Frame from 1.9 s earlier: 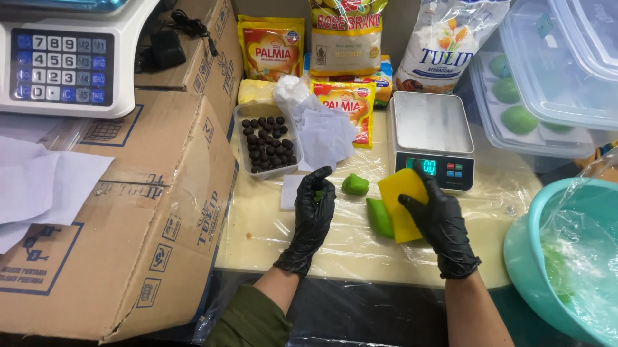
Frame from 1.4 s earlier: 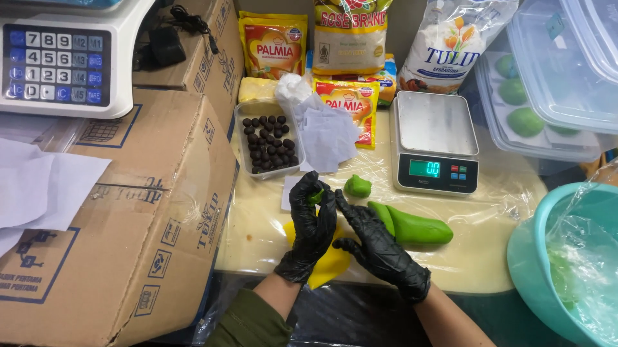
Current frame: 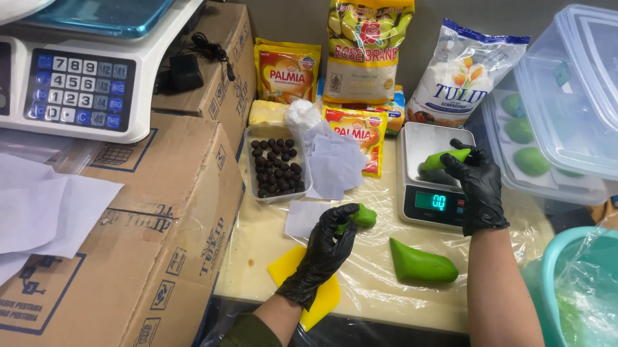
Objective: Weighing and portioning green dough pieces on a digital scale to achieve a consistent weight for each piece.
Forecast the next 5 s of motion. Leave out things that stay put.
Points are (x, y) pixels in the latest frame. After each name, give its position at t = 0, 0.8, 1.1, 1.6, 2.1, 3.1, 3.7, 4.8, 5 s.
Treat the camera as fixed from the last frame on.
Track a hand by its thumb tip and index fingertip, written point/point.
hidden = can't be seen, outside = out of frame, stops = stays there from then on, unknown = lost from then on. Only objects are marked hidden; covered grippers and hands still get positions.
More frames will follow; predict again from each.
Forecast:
small green dough scrap: (342, 227) (342, 231) (343, 231) (343, 232) (344, 232) (345, 233) (345, 232) (356, 226) (354, 231)
left hand: (352, 225)/(353, 206) (353, 228)/(356, 211) (354, 229)/(357, 213) (355, 230)/(358, 213) (356, 230)/(359, 215) (357, 231)/(361, 218) (357, 231)/(360, 218) (352, 223)/(357, 209) (354, 230)/(358, 220)
right hand: (445, 158)/(455, 142) (614, 187)/(574, 184) (606, 166)/(582, 162) (520, 148)/(522, 143) (457, 178)/(456, 148) (461, 173)/(461, 156) (484, 164)/(481, 147) (403, 203)/(394, 182) (362, 232)/(352, 222)

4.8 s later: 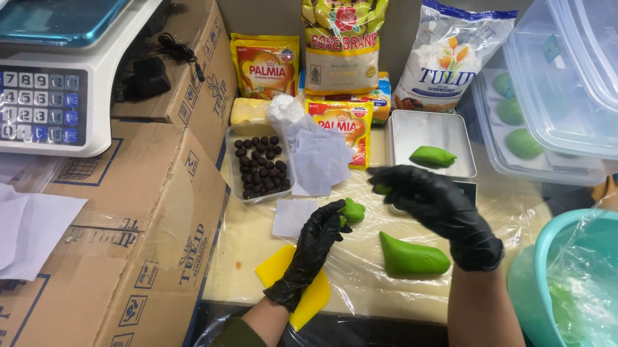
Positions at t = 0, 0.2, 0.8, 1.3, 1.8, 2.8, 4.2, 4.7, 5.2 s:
green dough portion: (432, 156) (432, 156) (432, 156) (432, 156) (432, 156) (432, 156) (423, 158) (369, 206) (374, 204)
small green dough scrap: (342, 222) (341, 227) (339, 231) hidden hidden hidden (330, 231) (335, 227) (340, 224)
left hand: (336, 219)/(342, 204) (341, 226)/(345, 214) (338, 220)/(344, 220) (344, 227)/(344, 222) (345, 226)/(347, 222) (354, 229)/(352, 226) (355, 229)/(353, 226) (353, 229)/(352, 223) (343, 224)/(347, 212)
right hand: (383, 197)/(373, 175) (342, 229)/(331, 220) (335, 227)/(331, 221) (341, 229)/(341, 222) (431, 150)/(440, 137) (428, 148)/(438, 139) (409, 163)/(406, 150) (365, 204)/(360, 195) (364, 213)/(359, 197)

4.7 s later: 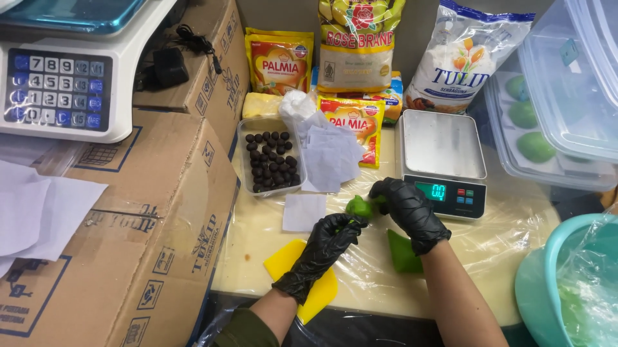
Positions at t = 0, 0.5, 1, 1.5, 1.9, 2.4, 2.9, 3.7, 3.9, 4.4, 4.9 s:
yellow plastic dough scraper: (301, 280) (301, 280) (301, 280) (296, 295) (378, 306) (380, 310) (443, 259) (416, 240) (412, 240) (407, 235) (409, 234)
small green dough scrap: (344, 223) (349, 220) (307, 202) (296, 198) hidden hidden hidden hidden hidden hidden (358, 239)
left hand: (362, 225)/(361, 220) (352, 220)/(356, 209) (300, 200)/(302, 188) (292, 201)/(294, 190) (339, 227)/(348, 219) (372, 251)/(379, 244) (363, 243)/(369, 233) (361, 241)/(367, 232) (362, 242)/(367, 233) (363, 240)/(368, 232) (360, 237)/(367, 231)
right hand: (374, 202)/(369, 192) (374, 210)/(369, 194) (308, 294)/(324, 253) (299, 324)/(293, 260) (389, 338)/(378, 274) (364, 267)/(381, 260) (430, 256)/(464, 217) (417, 239)/(429, 203) (408, 238)/(425, 204) (405, 232)/(418, 202) (411, 231)/(419, 195)

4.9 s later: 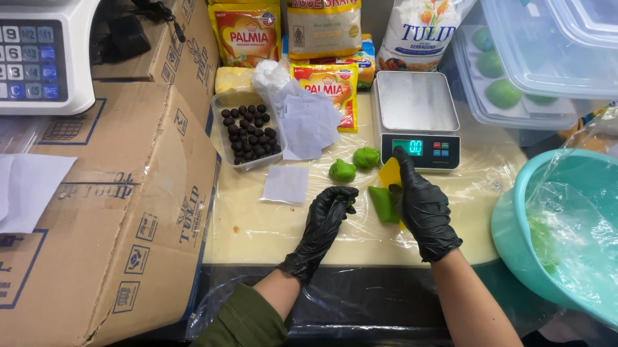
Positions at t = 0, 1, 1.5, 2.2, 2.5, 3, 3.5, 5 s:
yellow plastic dough scraper: (393, 191) (351, 214) (304, 250) stops
green dough portion: (382, 204) (382, 204) (382, 204) (382, 204) (381, 205) (380, 210) (462, 98) (415, 106)
large green dough log: (402, 207) (402, 207) (402, 207) (409, 205) (412, 204) (416, 202) stops
left hand: (347, 199)/(353, 193) (317, 188)/(318, 176) (336, 197)/(341, 191) (352, 205)/(357, 199) (352, 206)/(358, 198) (350, 206)/(355, 198) (350, 207)/(359, 199) (345, 202)/(354, 197)
right hand: (395, 187)/(400, 152) (355, 211)/(368, 170) (363, 220)/(365, 179) (382, 231)/(398, 183) (371, 234)/(381, 184) (371, 223)/(372, 193) (460, 110)/(478, 84) (350, 222)/(353, 207)

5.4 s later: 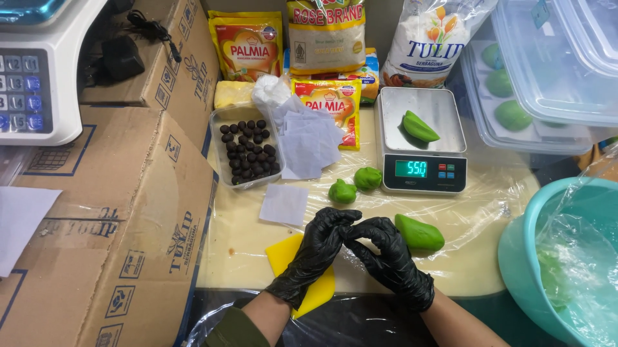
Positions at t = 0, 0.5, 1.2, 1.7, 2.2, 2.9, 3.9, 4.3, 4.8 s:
right hand: (351, 242)/(349, 236) (350, 242)/(348, 238) (394, 203)/(397, 200) (463, 156)/(472, 145) (417, 142)/(432, 125) (429, 140)/(433, 126) (474, 127)/(463, 110) (459, 122)/(460, 115) (467, 137)/(455, 122)

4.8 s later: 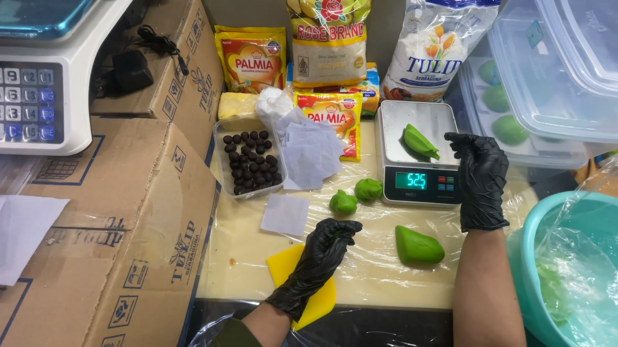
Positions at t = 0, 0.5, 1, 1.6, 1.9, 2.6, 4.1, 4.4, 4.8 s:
right hand: (464, 151)/(452, 136) (427, 158)/(433, 141) (437, 157)/(432, 140) (463, 143)/(457, 131) (458, 143)/(454, 132) (429, 157)/(431, 139) (449, 139)/(450, 128) (445, 146)/(444, 135) (430, 158)/(439, 148)

